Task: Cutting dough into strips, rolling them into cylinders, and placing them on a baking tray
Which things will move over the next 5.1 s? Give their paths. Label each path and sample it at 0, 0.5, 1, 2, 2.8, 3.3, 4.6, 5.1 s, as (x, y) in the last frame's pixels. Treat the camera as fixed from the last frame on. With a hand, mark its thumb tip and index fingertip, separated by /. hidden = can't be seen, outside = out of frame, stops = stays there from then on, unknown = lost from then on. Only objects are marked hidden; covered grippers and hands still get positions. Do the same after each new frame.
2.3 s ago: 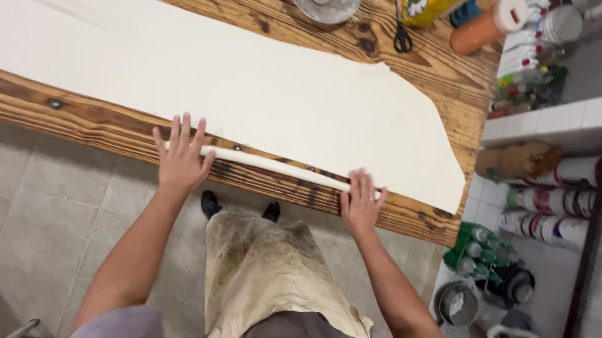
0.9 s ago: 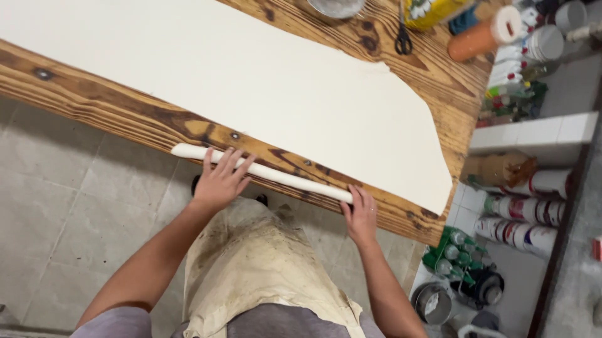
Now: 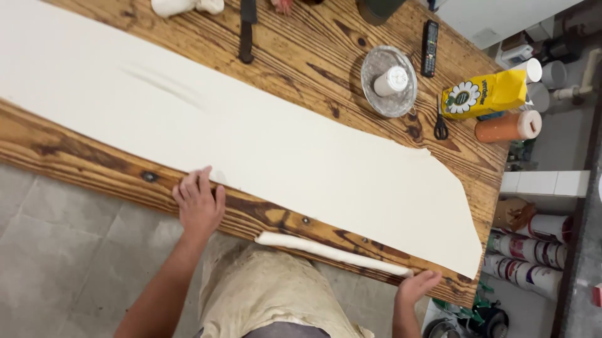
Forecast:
long dough cylinder: (334, 253) (321, 249) (321, 249) (321, 249) (332, 253) (334, 256) (333, 269) (342, 275)
black kitchen knife: (247, 21) (247, 21) (235, 20) (370, 246) (381, 266) (382, 267) (278, 271) (278, 265)
short dough piece: hidden hidden hidden hidden hidden hidden (268, 234) (252, 216)
left hand: (220, 185)/(208, 168) (213, 183)/(204, 169) (215, 188)/(204, 173) (259, 230)/(261, 223) (353, 268)/(338, 250) (351, 262)/(338, 237) (274, 253)/(279, 240) (255, 235)/(252, 225)
right hand: (432, 271)/(436, 269) (262, 86)/(275, 72) (249, 44)/(249, 40) (380, 279)/(377, 257) (398, 280)/(396, 273) (398, 280)/(394, 274) (275, 295)/(283, 261) (273, 293)/(282, 260)

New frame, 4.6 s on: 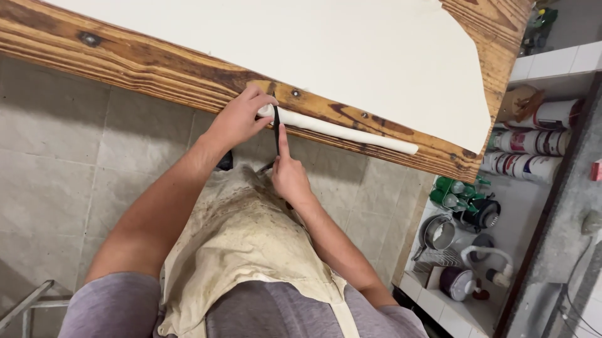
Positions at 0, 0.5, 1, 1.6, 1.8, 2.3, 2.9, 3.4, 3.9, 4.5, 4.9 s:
long dough cylinder: (339, 131) (349, 135) (354, 129) (377, 131) (391, 120) (365, 136) (371, 136) (372, 134) (371, 135) (370, 132) (371, 129)
black kitchen knife: (277, 133) (276, 126) (352, 171) (465, 149) (475, 134) (452, 140) stops
short dough piece: (263, 112) (241, 86) (217, 65) stops
left hand: (271, 122)/(275, 104) (245, 94)/(240, 79) (310, 131)/(307, 100) (329, 113)/(316, 82) (346, 83)/(329, 55) (332, 136)/(329, 116) (375, 162)/(382, 139) (364, 155)/(368, 129) (338, 147)/(342, 118) (325, 127)/(320, 89) (322, 124)/(321, 101)
right hand: (278, 161)/(283, 125) (276, 162)/(282, 126) (348, 185)/(365, 161) (458, 163)/(478, 151) (468, 150)/(481, 138) (411, 162)/(428, 143) (384, 167)/(389, 146) (385, 166)/(390, 143) (389, 162)/(398, 137) (399, 155)/(414, 131) (402, 151)/(409, 133)

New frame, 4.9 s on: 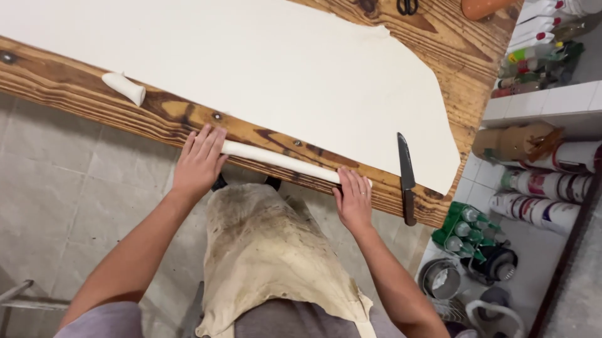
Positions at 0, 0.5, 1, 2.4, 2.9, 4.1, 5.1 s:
long dough cylinder: (285, 162) (294, 169) (50, 169) outside outside outside outside
left hand: (229, 155)/(225, 130) (228, 198)/(241, 186) (27, 226)/(33, 229) outside outside outside outside
right hand: (333, 188)/(340, 168) (343, 162)/(342, 149) (66, 114)/(48, 126) outside outside outside outside

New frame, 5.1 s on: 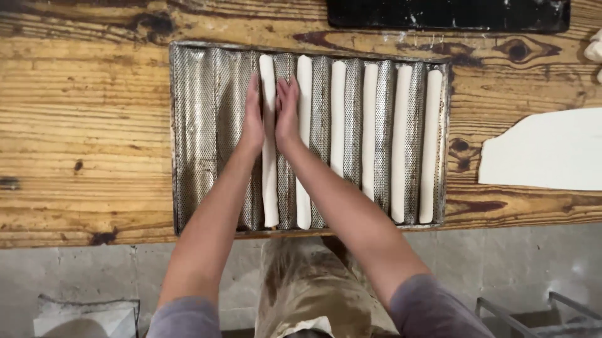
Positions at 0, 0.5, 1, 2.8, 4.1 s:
left hand: (255, 95)/(253, 76) (246, 69)/(253, 52) (244, 135)/(251, 114) outside outside
right hand: (294, 88)/(292, 76) (296, 68)/(287, 58) (303, 133)/(310, 114) (492, 314)/(482, 309) outside

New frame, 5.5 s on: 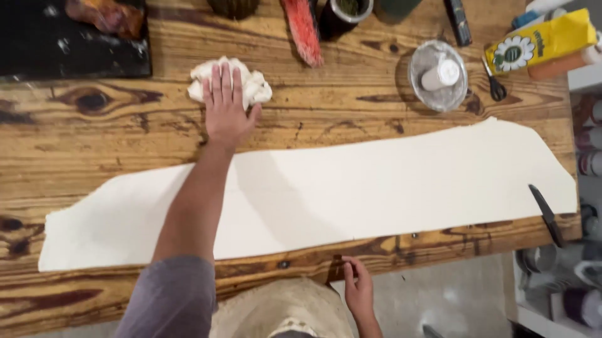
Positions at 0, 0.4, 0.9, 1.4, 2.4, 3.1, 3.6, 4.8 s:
large flat dough sheet: (315, 195) (315, 195) (315, 195) (295, 203) (299, 199) (300, 198) (303, 194) (337, 193)
left hand: (261, 101)/(235, 66) (241, 173)/(235, 146) (146, 287)/(146, 259) (71, 307)/(54, 278) (49, 273)/(39, 239) (78, 265)/(82, 229) (86, 274)/(86, 239) (172, 258)/(171, 224)
right hand: (347, 264)/(342, 257) (325, 260)/(324, 250) (228, 267)/(221, 260) (85, 309)/(70, 284) (71, 273)/(67, 241) (109, 245)/(121, 212) (161, 244)/(176, 215) (257, 214)/(269, 191)

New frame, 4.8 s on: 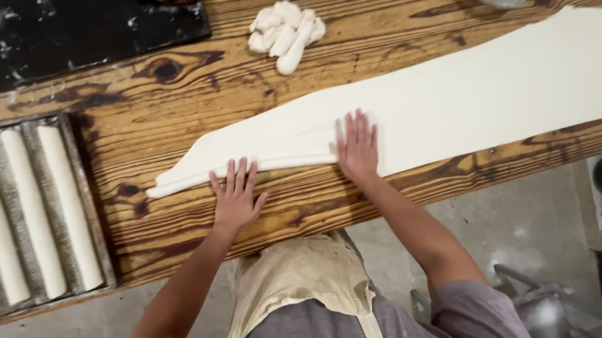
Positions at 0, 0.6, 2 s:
large flat dough sheet: (404, 119) (396, 113) (417, 101)
left hand: (269, 194)/(261, 165) (332, 186)/(328, 158) (364, 156)/(365, 129)
right hand: (335, 144)/(344, 120) (354, 167)/(353, 142) (411, 123)/(423, 98)

